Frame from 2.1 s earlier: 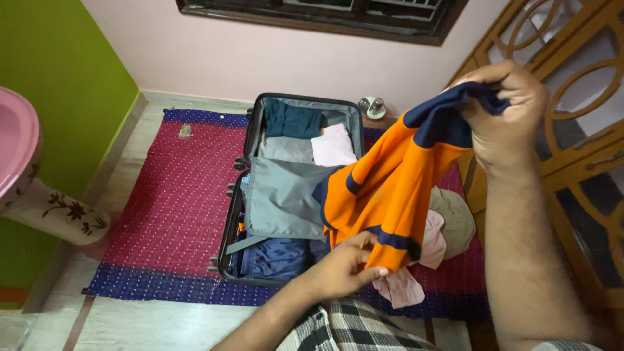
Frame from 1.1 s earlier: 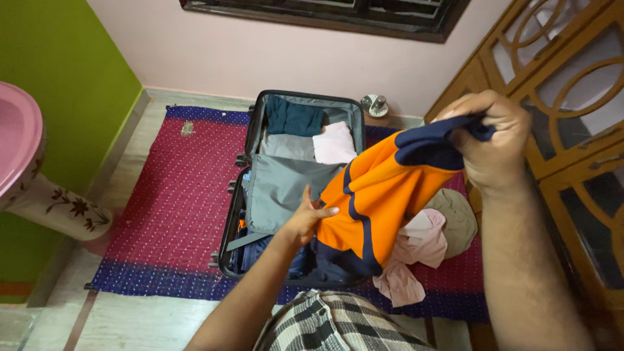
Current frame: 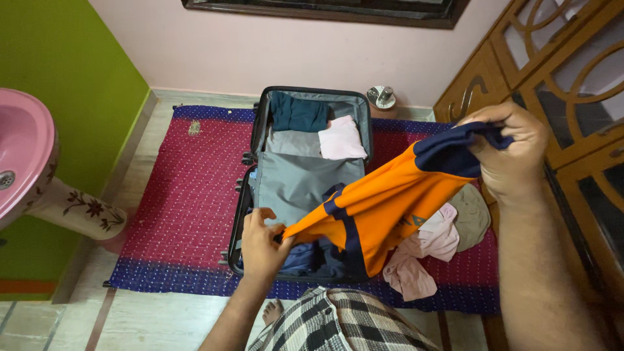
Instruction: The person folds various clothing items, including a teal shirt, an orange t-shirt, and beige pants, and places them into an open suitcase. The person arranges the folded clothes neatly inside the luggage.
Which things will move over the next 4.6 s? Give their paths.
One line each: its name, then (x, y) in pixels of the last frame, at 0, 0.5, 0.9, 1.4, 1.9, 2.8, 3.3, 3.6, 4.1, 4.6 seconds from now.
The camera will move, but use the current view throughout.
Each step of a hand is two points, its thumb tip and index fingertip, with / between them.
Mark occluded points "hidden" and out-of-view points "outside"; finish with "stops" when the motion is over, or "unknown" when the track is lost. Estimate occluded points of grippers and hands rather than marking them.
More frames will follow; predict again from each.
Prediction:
orange and navy t-shirt: (385, 205) (383, 202) (381, 201) (376, 206) (361, 213) (333, 238) (324, 222) (318, 229) (318, 238) (317, 225)
left hand: (291, 236)/(284, 228) (296, 252)/(285, 243) (295, 259)/(287, 241) (285, 255)/(267, 244) (246, 225)/(243, 213) (250, 252)/(255, 246) (245, 226)/(249, 224) (245, 238)/(250, 237) (241, 257)/(246, 254) (244, 229)/(235, 217)
right hand: (465, 136)/(476, 129) (458, 115)/(470, 107) (456, 113)/(468, 106) (455, 118)/(465, 108) (438, 156)/(430, 128) (396, 217)/(388, 209) (364, 174)/(361, 166) (334, 179)/(342, 173) (331, 202)/(329, 199) (313, 192)/(316, 165)

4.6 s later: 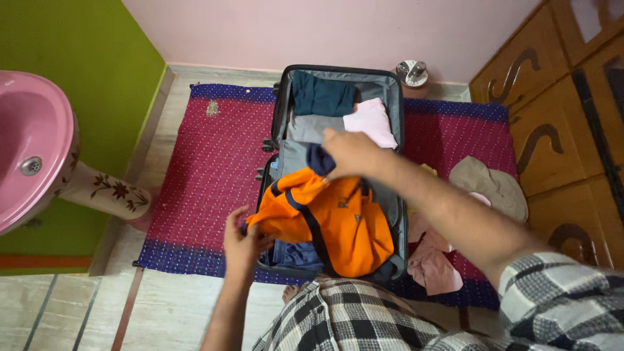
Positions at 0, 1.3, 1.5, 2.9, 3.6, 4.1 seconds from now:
orange and navy t-shirt: (331, 216) (322, 221) (312, 194) (338, 195) (352, 224) (356, 220)
left hand: (258, 220)/(248, 207) (296, 259)/(302, 245) (285, 226)/(297, 208) (313, 240)/(323, 215) (283, 269)/(292, 261) (277, 259)/(289, 245)
right hand: (328, 182)/(331, 153) (338, 188)/(321, 196) (336, 142)/(324, 147) (392, 240)/(372, 229) (428, 292)/(418, 280) (431, 279)/(428, 267)

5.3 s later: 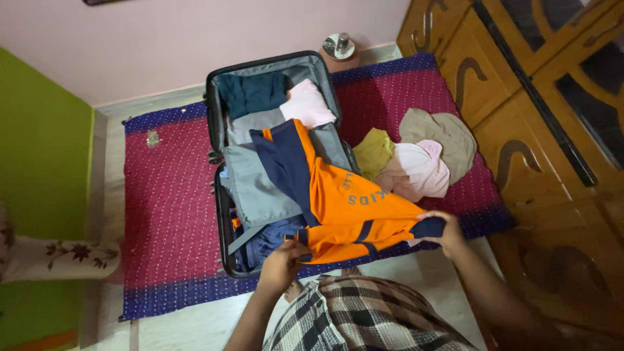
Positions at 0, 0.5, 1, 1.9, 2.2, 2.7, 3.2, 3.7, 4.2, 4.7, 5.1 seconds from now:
orange and navy t-shirt: (336, 200) (342, 197) (336, 197) (331, 201) (324, 192) (324, 199) (321, 203) (315, 197) (319, 196) stops
left hand: (297, 267)/(306, 253) (310, 276)/(309, 266) (286, 143)/(276, 142) (270, 138)/(259, 142) (255, 136)/(245, 125) (233, 163)/(220, 160) (238, 155)/(251, 166) (222, 163)/(215, 149) (226, 186)/(204, 185) (325, 252)/(297, 243) (310, 262)/(292, 251)
right hand: (421, 233)/(419, 219) (445, 225)/(420, 224) (414, 232)/(411, 225) (414, 241)/(415, 230) (413, 240)/(413, 229) (413, 234)/(413, 221) (420, 227)/(423, 218) (417, 205)/(422, 190) stops

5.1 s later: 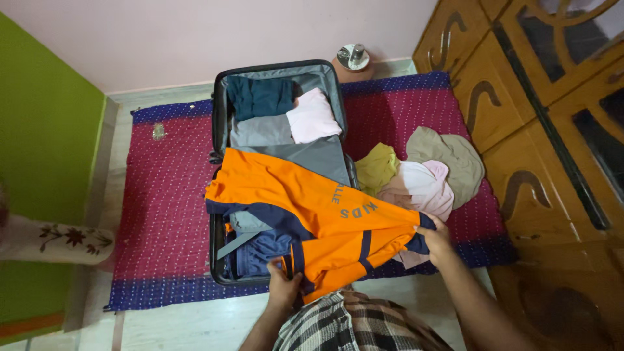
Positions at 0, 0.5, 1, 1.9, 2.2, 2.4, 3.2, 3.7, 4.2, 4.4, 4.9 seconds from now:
orange and navy t-shirt: (317, 210) (321, 216) (311, 201) (305, 199) (284, 198) (286, 197) (295, 202) (308, 209) (294, 200) stops
left hand: (299, 275)/(282, 261) (307, 293)/(297, 286) (294, 208)/(275, 207) (381, 260)/(354, 214) (350, 221)/(346, 227) (339, 221)/(336, 221) (364, 254)/(311, 223) (343, 264)/(332, 231) (319, 234)/(319, 219) (294, 218)/(301, 214) (289, 208)/(289, 219)
right hand: (414, 226)/(418, 212) (416, 233)/(418, 218) (415, 235)/(418, 221) (392, 222)/(401, 202) (335, 198)/(337, 182) (348, 196)/(349, 185) (358, 225)/(358, 226) (366, 232)/(368, 232) (321, 201)/(324, 198) (297, 194)/(294, 188) (328, 214)/(328, 207)

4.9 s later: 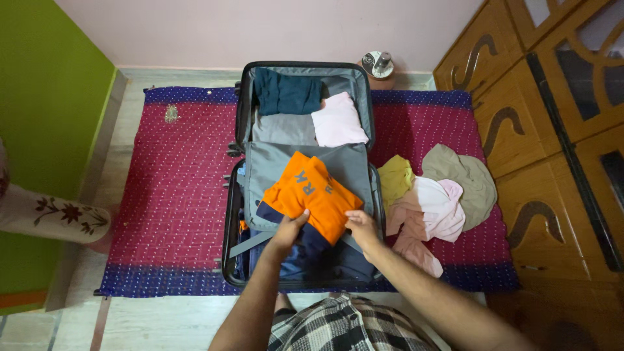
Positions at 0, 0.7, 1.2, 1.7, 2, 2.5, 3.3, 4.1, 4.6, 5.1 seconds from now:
orange and navy t-shirt: (310, 200) (310, 202) (338, 231) (357, 238) (356, 236) (343, 221) (284, 105) (281, 117) stops
left hand: (308, 210)/(305, 221) (305, 228)/(293, 236) (298, 236)/(312, 228) (323, 252)/(326, 242) (333, 259)/(319, 233) (314, 235)/(304, 211) (263, 125)/(250, 95) (275, 152)/(263, 139) (306, 197)/(285, 175) (380, 248)/(380, 223)
right hand: (346, 221)/(346, 213) (326, 219)/(325, 214) (357, 234)/(353, 225) (384, 240)/(382, 224) (386, 245)/(385, 218) (372, 232)/(374, 204) (310, 121)/(318, 103) (303, 158)/(312, 143) (330, 207)/(338, 181) (380, 251)/(384, 228)

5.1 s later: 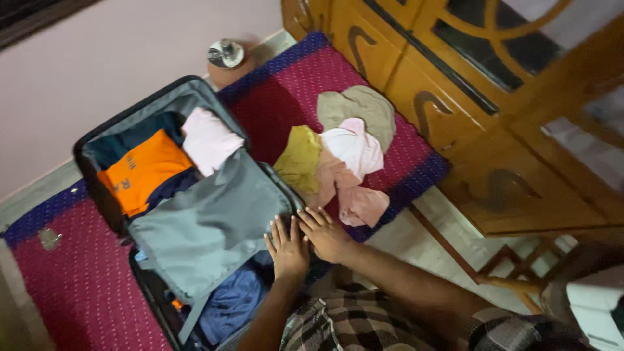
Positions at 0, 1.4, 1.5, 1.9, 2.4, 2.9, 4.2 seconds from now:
beige pants: (361, 112) (361, 112) (350, 104) (355, 109) (343, 157) (317, 186) (174, 285)
left hand: (307, 238)/(293, 217) (343, 219)/(338, 206) (344, 219)/(338, 207) (348, 230)/(342, 213) (351, 236)/(322, 207) (293, 213)/(290, 202) (191, 331)/(101, 288)
right hand: (308, 241)/(299, 219) (376, 132)/(376, 133) (376, 126)/(374, 129) (374, 144)/(374, 139) (344, 168)/(338, 163) (290, 223)/(273, 210) (151, 271)/(124, 253)

